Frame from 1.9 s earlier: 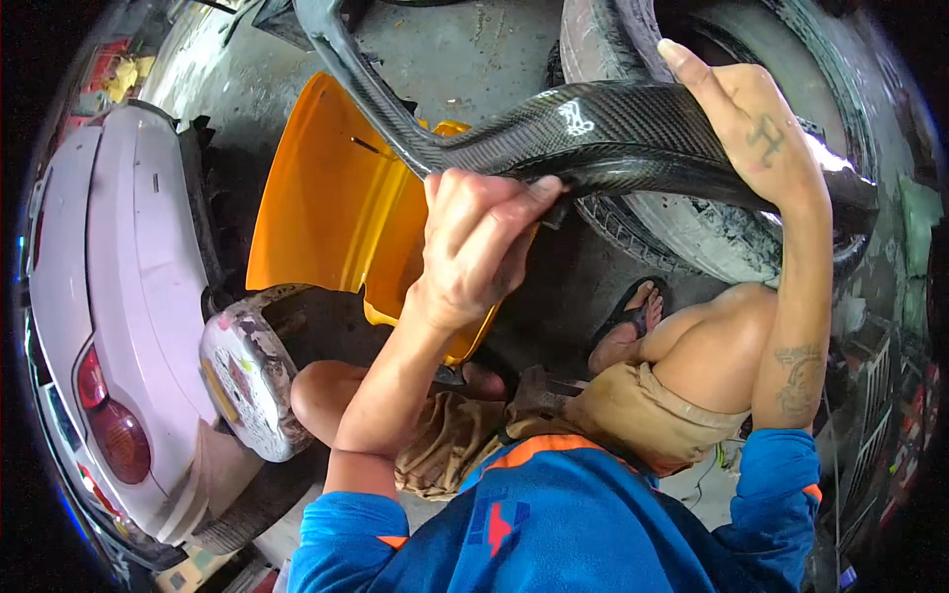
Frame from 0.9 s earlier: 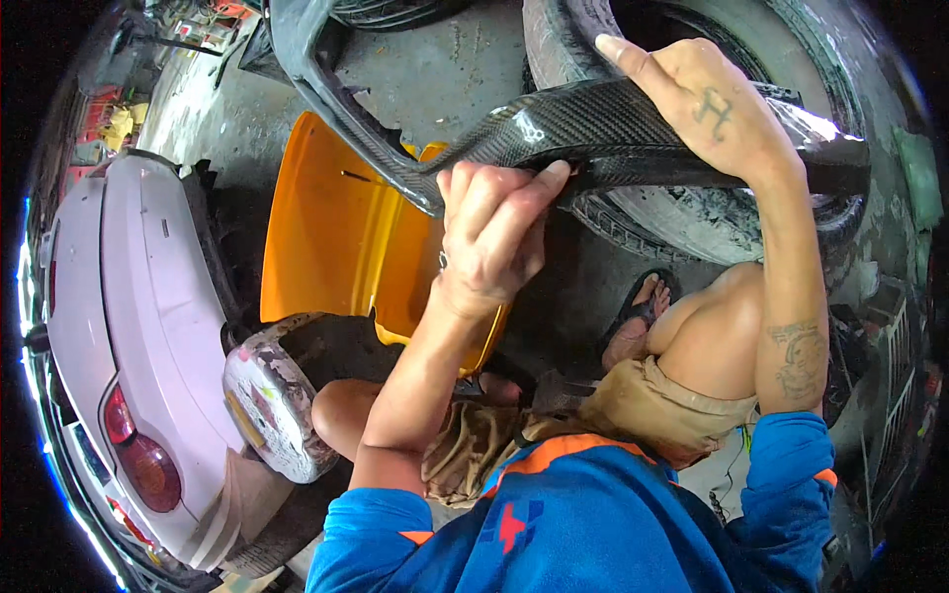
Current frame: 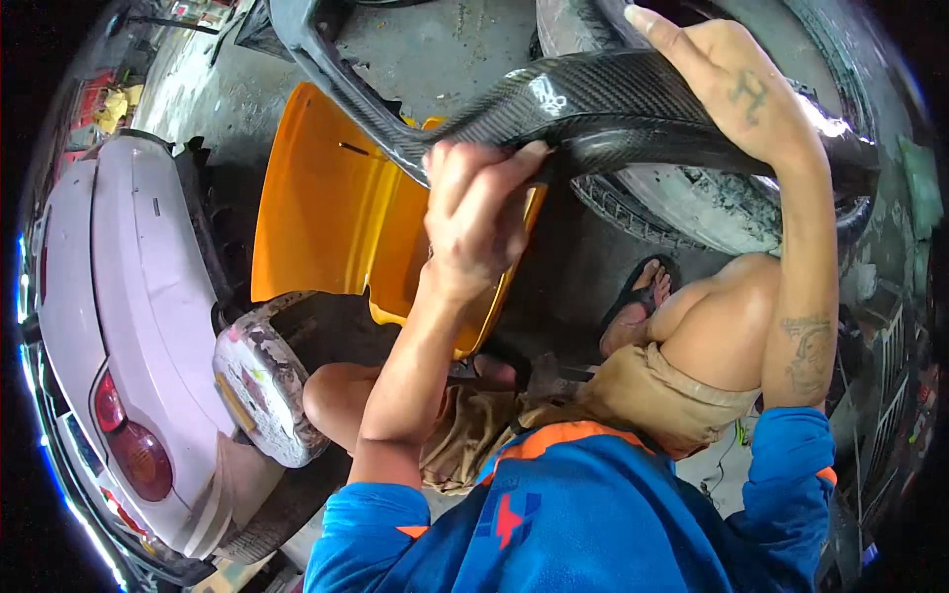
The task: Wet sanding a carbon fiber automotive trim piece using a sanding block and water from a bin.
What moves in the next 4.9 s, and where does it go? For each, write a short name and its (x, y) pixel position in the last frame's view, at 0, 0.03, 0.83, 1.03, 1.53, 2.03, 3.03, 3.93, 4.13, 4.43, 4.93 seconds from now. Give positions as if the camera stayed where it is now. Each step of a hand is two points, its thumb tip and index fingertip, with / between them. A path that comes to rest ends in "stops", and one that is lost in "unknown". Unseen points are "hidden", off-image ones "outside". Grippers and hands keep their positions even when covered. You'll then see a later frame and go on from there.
carbon fiber trim piece: (578, 101) (573, 101) (587, 90) (585, 80) (528, 78) (507, 114) (569, 88) (561, 92) (568, 86) (567, 91) (567, 97)
small dark sandpaper block: (544, 169) (528, 173) (617, 159) (641, 156) hidden hidden (614, 160) (586, 161) (609, 154) (576, 158) (570, 164)
left hand: (526, 173)/(546, 140) (516, 177)/(531, 146) (590, 185)/(631, 131) (599, 170)/(644, 129) (608, 139)/(648, 117) (611, 163)/(649, 142) (587, 152)/(619, 124) (569, 146)/(591, 123) (583, 147)/(609, 113) (561, 153)/(580, 124) (551, 154)/(571, 129)
right hand: (630, 14)/(708, 87) (630, 15)/(706, 88) (636, 16)/(708, 95) (622, 40)/(684, 74) (644, 154)/(653, 36) (694, 135)/(680, 33) (644, 146)/(662, 48) (635, 158)/(649, 45) (639, 152)/(650, 45) (639, 156)/(652, 51) (633, 157)/(658, 46)

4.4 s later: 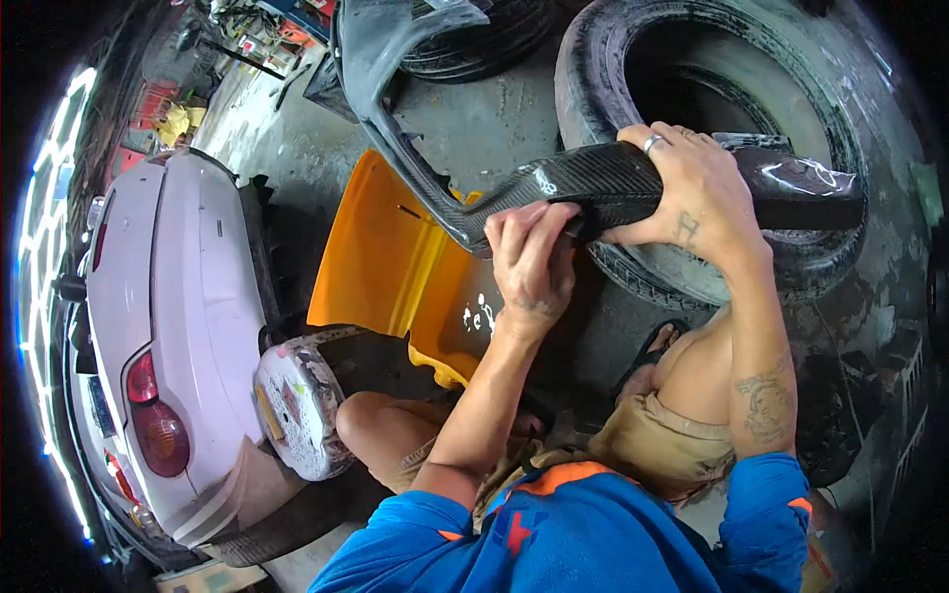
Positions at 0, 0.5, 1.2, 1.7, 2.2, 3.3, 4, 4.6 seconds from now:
small dark sandpaper block: (574, 227) (569, 231) (575, 226) (582, 227) hidden hidden (603, 231) (588, 236)
left hand: (565, 223)/(575, 201) (558, 224)/(568, 205) (568, 219)/(581, 199) (569, 222)/(580, 200) (509, 241)/(506, 224) (497, 226)/(490, 210) (580, 229)/(596, 194) (571, 228)/(588, 199)

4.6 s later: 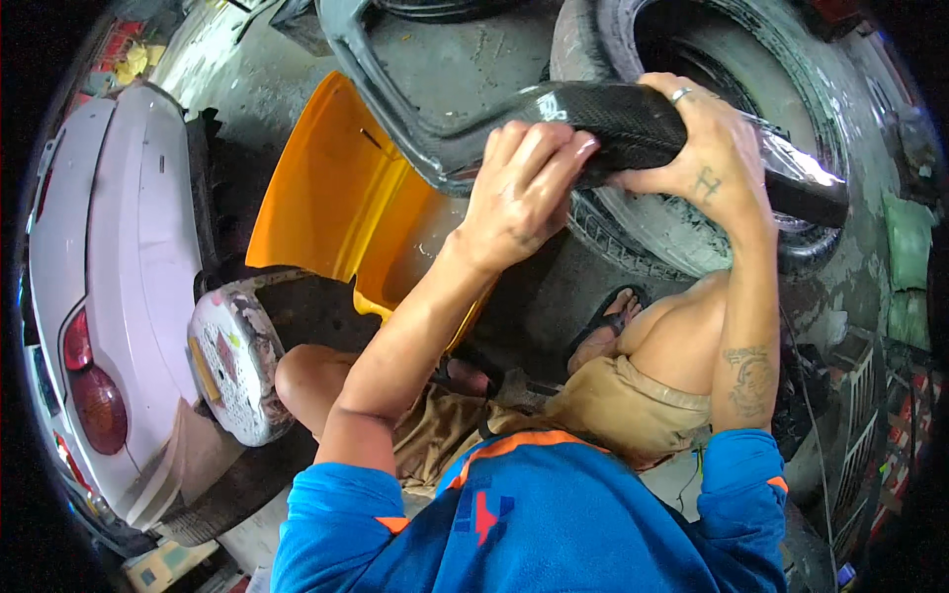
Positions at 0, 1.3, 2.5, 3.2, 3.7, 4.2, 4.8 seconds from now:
small dark sandpaper block: (589, 172) (485, 235) (504, 224) (500, 237) (492, 246) (490, 250) (495, 238)
left hand: (567, 161)/(599, 130) (480, 233)/(486, 227) (474, 230)/(475, 195) (458, 223)/(461, 191) (479, 233)/(482, 205) (474, 235)/(484, 215) (490, 243)/(485, 217)
right hand: (633, 162)/(648, 79) (507, 235)/(520, 225) (518, 210)/(522, 199) (509, 221)/(515, 212) (508, 222)/(513, 225) (500, 227)/(510, 230) (510, 230)/(505, 232)

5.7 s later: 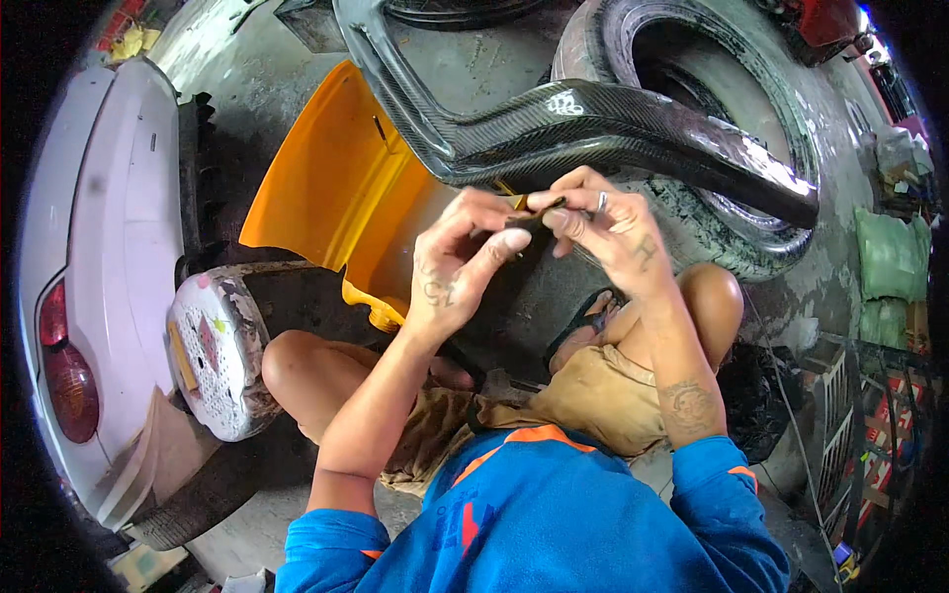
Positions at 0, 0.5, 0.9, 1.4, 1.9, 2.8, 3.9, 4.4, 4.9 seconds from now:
small dark sandpaper block: (531, 222) (584, 153) (608, 151) (600, 151) (609, 146) (589, 147) (610, 142) (598, 149) (601, 147)
left hand: (521, 236)/(511, 228) (568, 154)/(588, 128) (555, 181)/(601, 139) (553, 181)/(598, 136) (559, 184)/(601, 134) (556, 163)/(584, 131) (566, 163)/(602, 134) (565, 178)/(593, 137) (562, 170)/(594, 135)
right hand: (549, 224)/(537, 205) (619, 69)/(638, 96) (619, 69)/(649, 107) (625, 72)/(654, 118) stops

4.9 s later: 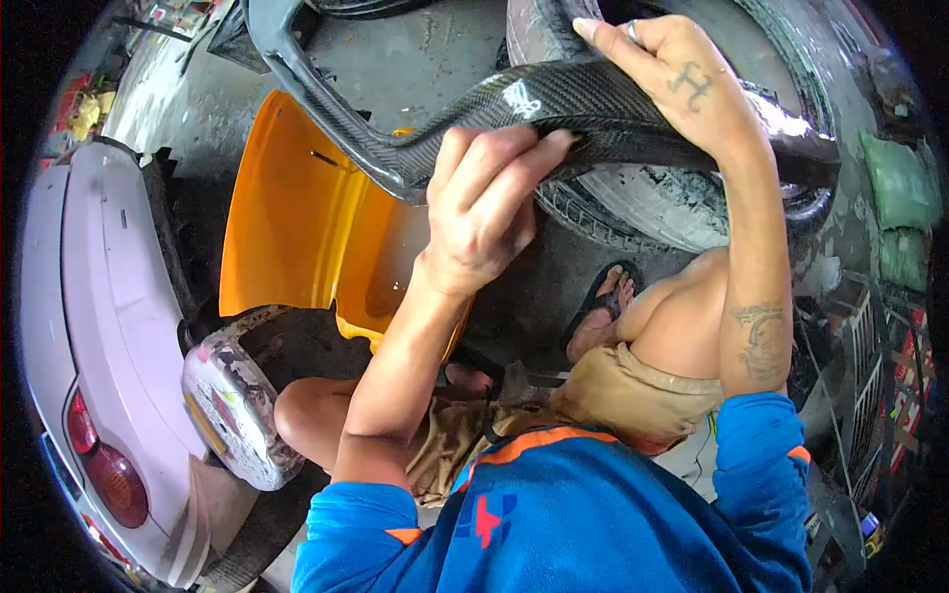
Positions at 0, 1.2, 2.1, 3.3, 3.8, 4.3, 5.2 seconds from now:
carbon fiber trim piece: (552, 101) (539, 105) (537, 108) (541, 88) (550, 92) (545, 79) (539, 98)
small dark sandpaper block: (574, 144) (561, 150) (528, 155) hidden hidden hidden (570, 149)
left hand: (530, 180)/(562, 132) (522, 169)/(550, 141) (491, 190)/(511, 146) (538, 170)/(585, 129) (538, 156)/(592, 130) (561, 156)/(611, 126) (546, 184)/(582, 139)
right hand: (584, 28)/(648, 82) (587, 28)/(636, 69) (581, 28)/(643, 68) (586, 22)/(638, 63) (578, 26)/(637, 71) (582, 14)/(642, 72) (585, 33)/(609, 54)

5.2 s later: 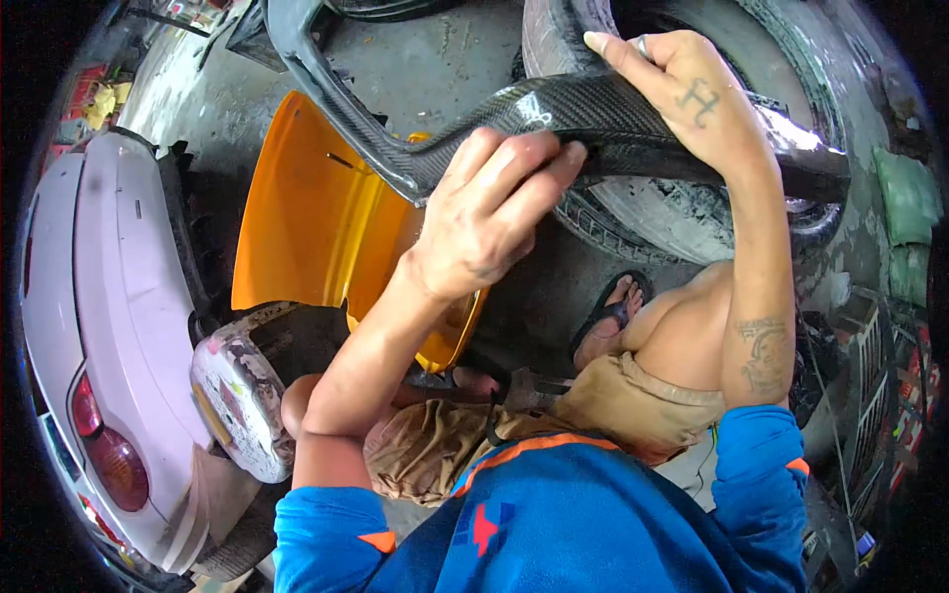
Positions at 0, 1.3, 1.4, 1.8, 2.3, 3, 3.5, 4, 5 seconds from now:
carbon fiber trim piece: (556, 108) hidden hidden (486, 112) (550, 103) (550, 121) (553, 110) (531, 115) (552, 111)
small dark sandpaper block: (584, 160) hidden hidden hidden hidden (524, 181) (586, 162) (560, 168) (575, 165)
left hand: (560, 193)/(596, 151) (623, 143)/(614, 131) (629, 145)/(621, 132) (578, 173)/(599, 141) (552, 182)/(592, 143) (500, 188)/(518, 168) (570, 188)/(606, 144) (550, 178)/(582, 144) (547, 183)/(590, 142)

